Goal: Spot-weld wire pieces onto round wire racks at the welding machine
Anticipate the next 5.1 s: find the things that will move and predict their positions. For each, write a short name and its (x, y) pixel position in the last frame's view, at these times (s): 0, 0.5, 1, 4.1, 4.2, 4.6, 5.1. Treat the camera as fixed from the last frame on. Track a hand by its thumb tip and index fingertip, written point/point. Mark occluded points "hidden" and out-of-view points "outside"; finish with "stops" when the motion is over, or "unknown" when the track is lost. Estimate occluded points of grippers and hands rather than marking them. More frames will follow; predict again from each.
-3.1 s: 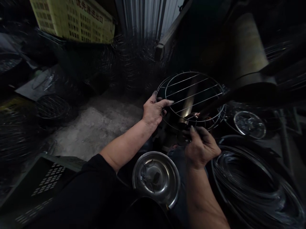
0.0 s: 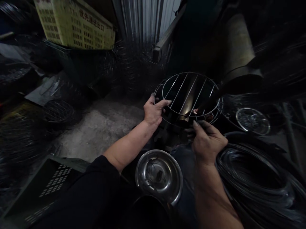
left hand: (172, 100)/(160, 91) (172, 99)/(158, 88) (173, 99)/(161, 88) (169, 98)/(166, 97) (170, 96)/(167, 95) (169, 98)/(161, 95) (170, 98)/(161, 95)
right hand: (194, 120)/(194, 121) (191, 121)/(193, 122) (192, 121)/(193, 124) (193, 158)/(190, 155) (199, 154)/(195, 151) (196, 125)/(198, 123) (190, 121)/(191, 121)

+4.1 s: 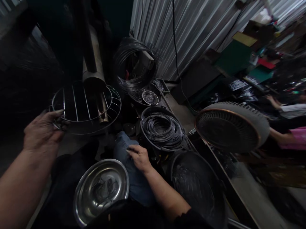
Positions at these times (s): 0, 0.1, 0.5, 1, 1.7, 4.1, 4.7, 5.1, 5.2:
round wire rack: (86, 108) (85, 109) (87, 112) (87, 111) (89, 109) (82, 113) (89, 112) (88, 110) (89, 109)
left hand: (65, 116)/(58, 117) (65, 114)/(57, 115) (64, 116)/(55, 116) (65, 117)/(53, 117) (66, 112)/(54, 109) (65, 120)/(54, 120) (64, 119)/(53, 115) (61, 116)/(52, 108) (62, 114)/(53, 107)
right hand: (126, 151)/(123, 150) (126, 145)/(124, 145) (104, 128)/(107, 126) (99, 128)/(103, 126) (99, 127)/(104, 125) (106, 146)/(104, 144) (102, 130)/(105, 128) (101, 128)/(105, 126) (101, 128)/(105, 125)

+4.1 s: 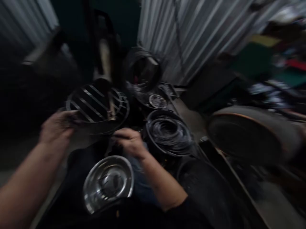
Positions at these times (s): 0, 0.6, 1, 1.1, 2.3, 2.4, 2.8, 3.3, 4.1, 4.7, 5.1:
round wire rack: (98, 108) (103, 108) (103, 107) (103, 106) (104, 106) (103, 105) (103, 106) (104, 106) (111, 107) (106, 106) (107, 109)
left hand: (84, 112)/(77, 111) (84, 112)/(77, 109) (82, 110)/(76, 103) (83, 109)/(77, 103) (87, 106)/(80, 104) (86, 106)/(80, 103) (85, 107)/(79, 103) (87, 106)/(80, 103) (89, 106)/(85, 107) (83, 108)/(82, 106) (88, 112)/(79, 105)
right hand: (114, 139)/(113, 136) (112, 124)/(115, 123) (111, 123)/(115, 122) (111, 122)/(115, 121) (110, 119)/(114, 118) (110, 119)/(114, 118) (110, 120)/(116, 119) (111, 120)/(116, 119) (117, 131)/(119, 128) (114, 178)/(112, 179) (114, 127)/(115, 126)

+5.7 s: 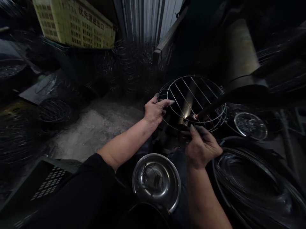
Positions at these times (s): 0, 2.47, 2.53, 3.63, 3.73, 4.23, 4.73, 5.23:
round wire rack: (192, 104) hidden hidden (183, 110) (183, 111) (186, 105) (188, 105) (189, 106)
right hand: (192, 125)/(193, 126) (151, 186)/(147, 186) (151, 186)/(147, 188) (200, 187)/(197, 184) (201, 183)/(197, 180) (190, 126)/(189, 123) (190, 129)/(192, 131) (192, 128)/(194, 130)

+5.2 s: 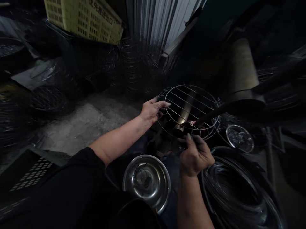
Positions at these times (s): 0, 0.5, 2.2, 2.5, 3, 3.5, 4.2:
right hand: (188, 134)/(190, 136) (190, 130)/(191, 131) (187, 147)/(188, 146) (188, 131)/(187, 131) stops

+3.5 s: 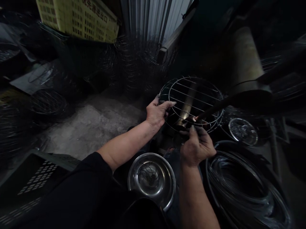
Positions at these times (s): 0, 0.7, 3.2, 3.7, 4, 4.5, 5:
round wire rack: (191, 104) (191, 107) (181, 128) (180, 128) (182, 134) (179, 122) (183, 122)
left hand: (176, 102)/(168, 98) (175, 101)/(168, 99) (186, 121)/(177, 115) (176, 130)/(174, 116) (175, 140)/(172, 122) (174, 133)/(168, 118) (178, 132)/(171, 118)

